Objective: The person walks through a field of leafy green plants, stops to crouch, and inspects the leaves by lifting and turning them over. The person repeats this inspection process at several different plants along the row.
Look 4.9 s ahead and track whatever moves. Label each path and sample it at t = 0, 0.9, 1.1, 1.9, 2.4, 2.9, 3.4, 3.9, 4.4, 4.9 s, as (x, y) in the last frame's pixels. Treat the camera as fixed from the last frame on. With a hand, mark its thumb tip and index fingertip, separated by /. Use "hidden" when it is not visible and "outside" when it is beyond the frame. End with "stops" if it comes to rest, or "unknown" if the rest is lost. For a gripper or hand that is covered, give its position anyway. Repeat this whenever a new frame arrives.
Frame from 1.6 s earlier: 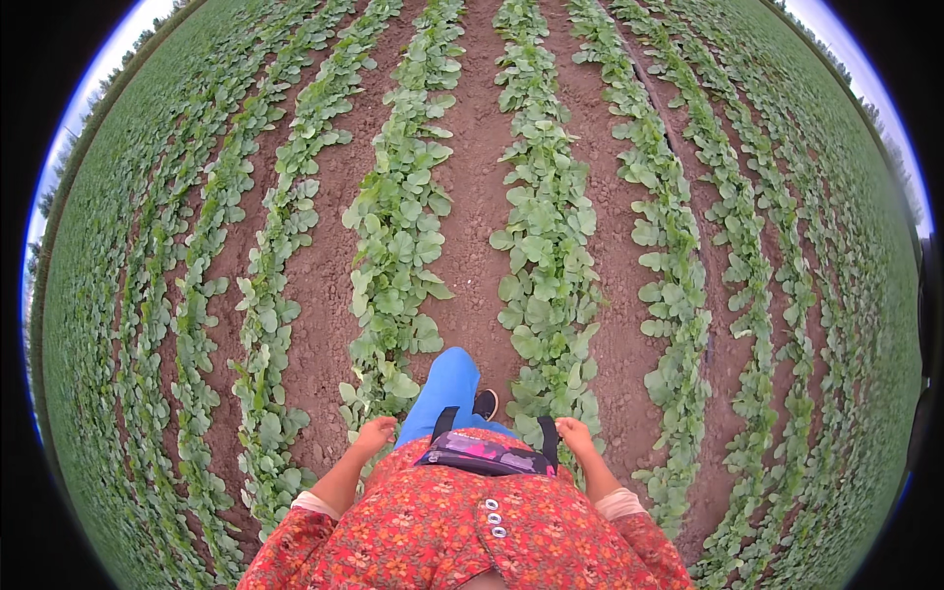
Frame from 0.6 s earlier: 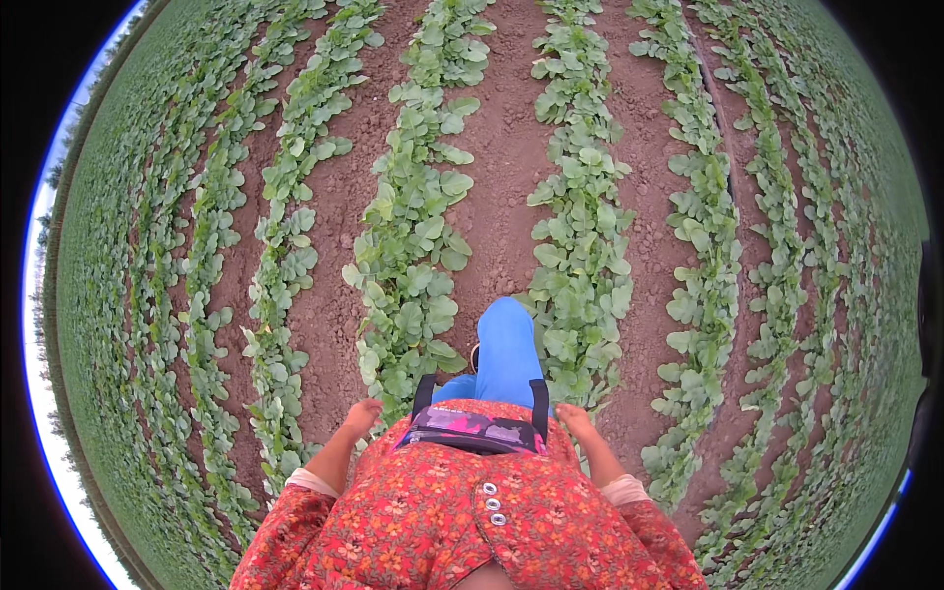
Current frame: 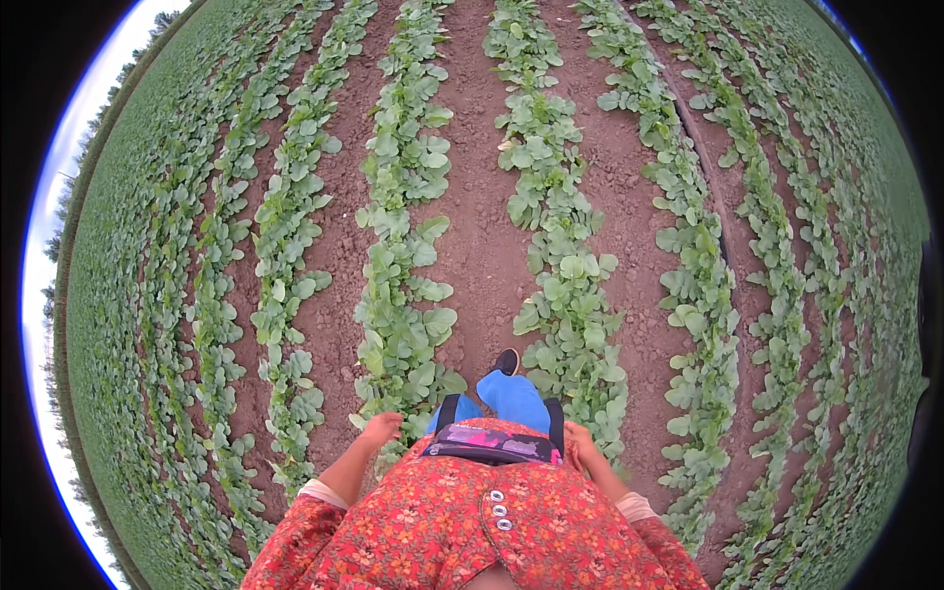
left hand: (400, 426)/(402, 420) (470, 249)/(475, 240) (456, 211)/(467, 211) (436, 169)/(443, 170) (458, 122)/(457, 120) (443, 84)/(445, 89) (433, 70)/(434, 73) (438, 25)/(439, 28) outside outside
right hand: (557, 429)/(552, 426) (538, 367)/(534, 371) (512, 332)/(509, 337) (470, 275)/(470, 277) (460, 215)/(458, 218) (491, 122)/(489, 122) (505, 64)/(507, 65) (499, 35)/(497, 38) (462, 14)/(460, 16) (418, 18)/(417, 20)

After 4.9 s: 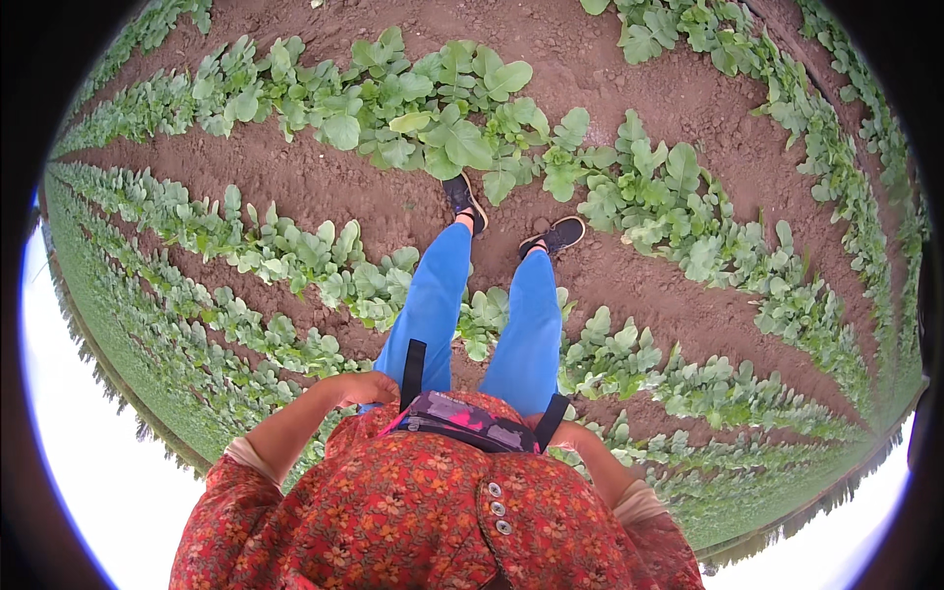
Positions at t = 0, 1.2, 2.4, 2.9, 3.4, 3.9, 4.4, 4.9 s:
left hand: (397, 402)/(395, 406) (430, 173)/(434, 166) (570, 151)/(571, 151) (565, 160)/(567, 152) (564, 154)/(565, 151) (592, 155)/(591, 151) (529, 120)/(525, 116) (510, 132)/(512, 131)
right hand: (527, 444)/(518, 437) (622, 278)/(630, 270) (585, 195)/(581, 178) stops

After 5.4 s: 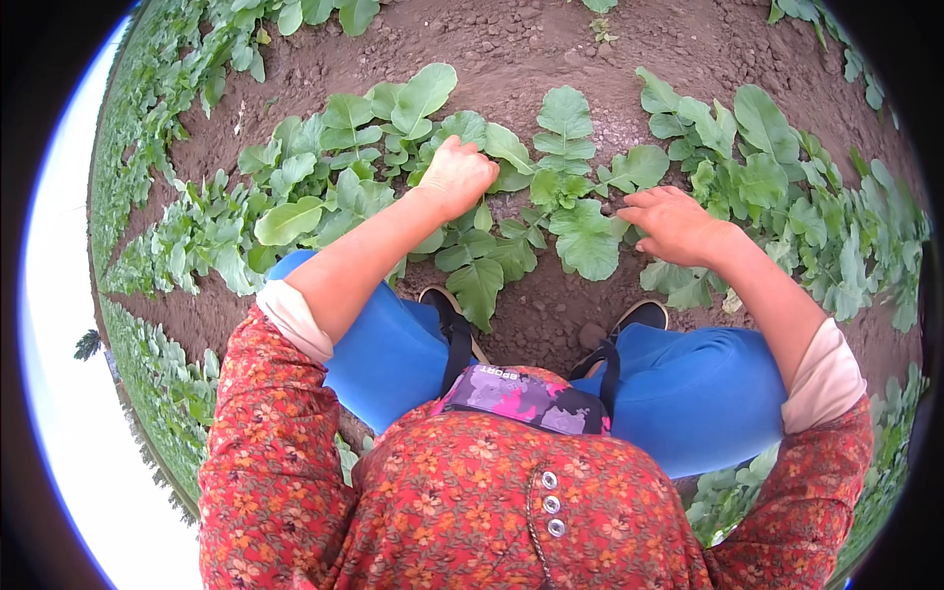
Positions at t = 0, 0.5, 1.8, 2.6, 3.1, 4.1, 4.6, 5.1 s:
large broad green leaf: (404, 214) (404, 214) (313, 179) (274, 197) (280, 197) (362, 227) stops
scalloped green leaf: (460, 131) hidden (359, 139) (359, 139) (389, 156) (462, 145) stops
broad veined green leaf: hidden hidden hidden hidden hidden (230, 241) (212, 198) (213, 214)
left hand: (475, 184)/(475, 182) (495, 161)/(494, 149) (314, 189)/(305, 172) (274, 200)/(276, 193) (274, 200)/(277, 195) (237, 262)/(225, 258) (203, 201)/(197, 203) (197, 214)/(198, 217)
right hand: (643, 247)/(624, 216) (641, 227)/(620, 195) (348, 159)/(343, 136) (401, 222)/(392, 216) (423, 160)/(435, 163) (598, 177)/(586, 168) (598, 201)/(586, 192) (591, 202)/(580, 193)

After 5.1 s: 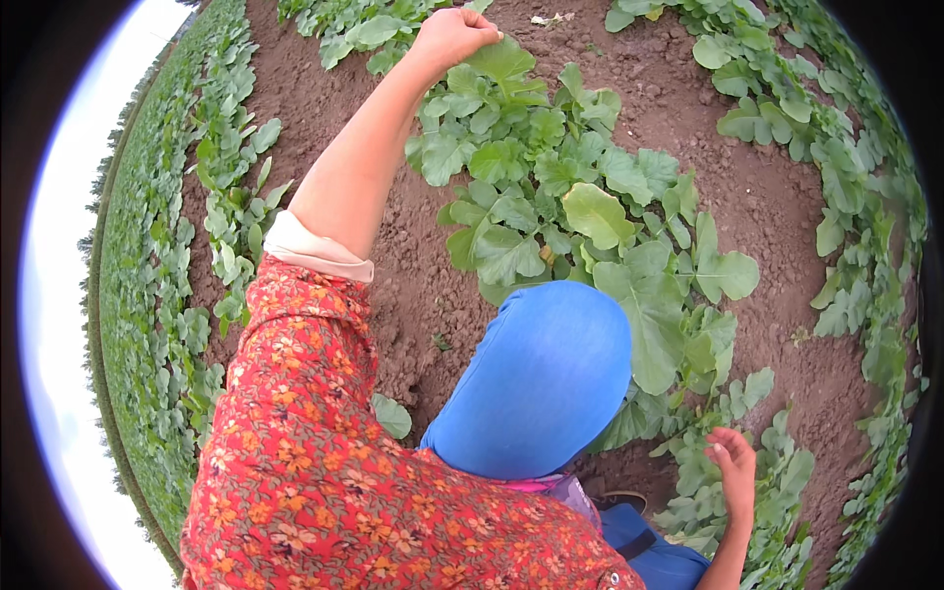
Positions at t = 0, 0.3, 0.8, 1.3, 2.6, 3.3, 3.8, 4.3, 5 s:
broad veined green leaf: (499, 62) (486, 100) (485, 147) (488, 174) hidden hidden hidden hidden hidden
wavy light green leaf: hidden hidden hidden hidden (767, 556) (755, 558) (750, 564) (734, 560) (734, 560)
left hand: (491, 40)/(481, 41) (472, 44)/(466, 40) (455, 101)/(458, 91) (498, 208)/(501, 193) (755, 352)/(781, 348) (712, 319)/(730, 316) (707, 315)/(727, 313) (696, 308)/(716, 305) (690, 304)/(710, 301)
right hand: (717, 447)/(714, 431) (716, 449)/(715, 433) (713, 447)/(713, 431) (709, 447)/(711, 428) (779, 567)/(780, 565) (744, 567)/(740, 571) (747, 572)/(741, 574) (756, 580)/(757, 584) outside

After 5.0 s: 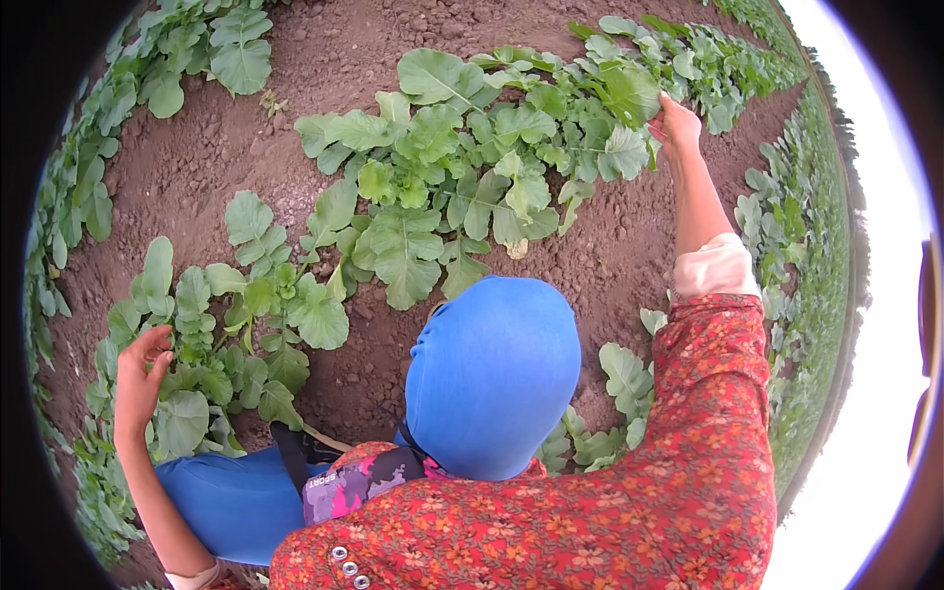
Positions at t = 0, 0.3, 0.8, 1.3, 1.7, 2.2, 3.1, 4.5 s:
oval green leaf: (628, 91) (613, 112) (613, 112) (613, 112) (613, 112) hidden hidden hidden
rounded green leaf: (622, 153) (622, 153) (615, 153) (549, 158) (629, 159) stops
right hand: (659, 91)/(652, 100) (644, 166)/(639, 173) (607, 169)/(615, 171) (544, 192)/(546, 184) (648, 179)/(649, 180) (560, 233)/(568, 225) (489, 175)/(484, 168) (530, 289)/(539, 288)

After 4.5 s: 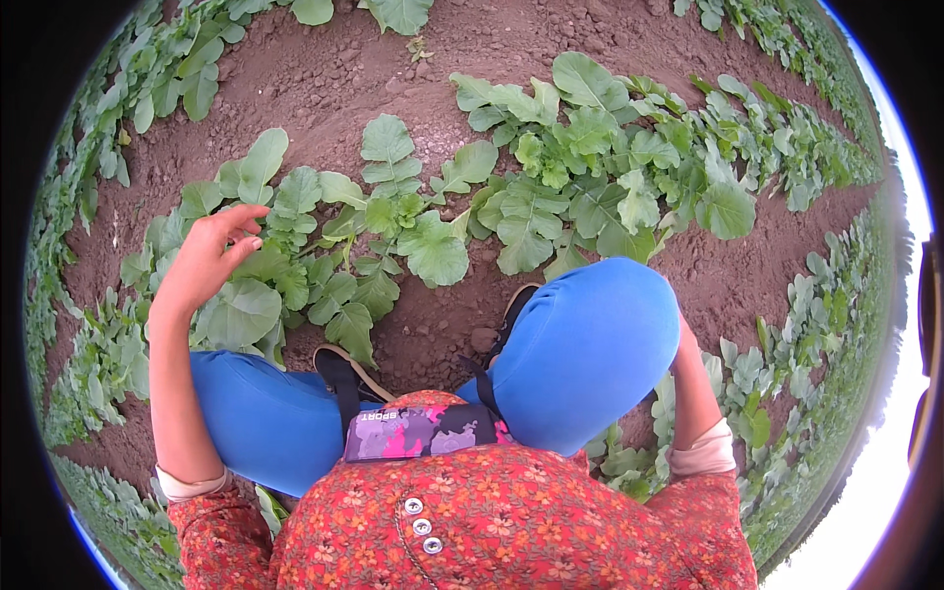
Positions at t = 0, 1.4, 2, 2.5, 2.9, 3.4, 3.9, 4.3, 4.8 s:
long lobed green leaf: (386, 143) (386, 143) (386, 143) (386, 143) (386, 143) (386, 143) (394, 137) (406, 141) (423, 229)
round serrated green leaf: (435, 249) (435, 249) (435, 249) (435, 249) (435, 249) (412, 242) (424, 252) stops
left hand: (252, 246)/(263, 211) (255, 239)/(266, 207) (231, 213)/(231, 197) (283, 237)/(280, 228) (290, 223)/(287, 210) (296, 232)/(296, 216) (392, 150)/(366, 120) (391, 149)/(389, 142) (402, 250)/(406, 240)
right hand: (620, 292)/(625, 295) (608, 192)/(586, 197) (487, 237)/(485, 214) (454, 336)/(449, 310) (493, 298)/(475, 292) (462, 272)/(451, 248) (441, 184)/(430, 188) (449, 208)/(454, 205) (455, 214)/(471, 207)

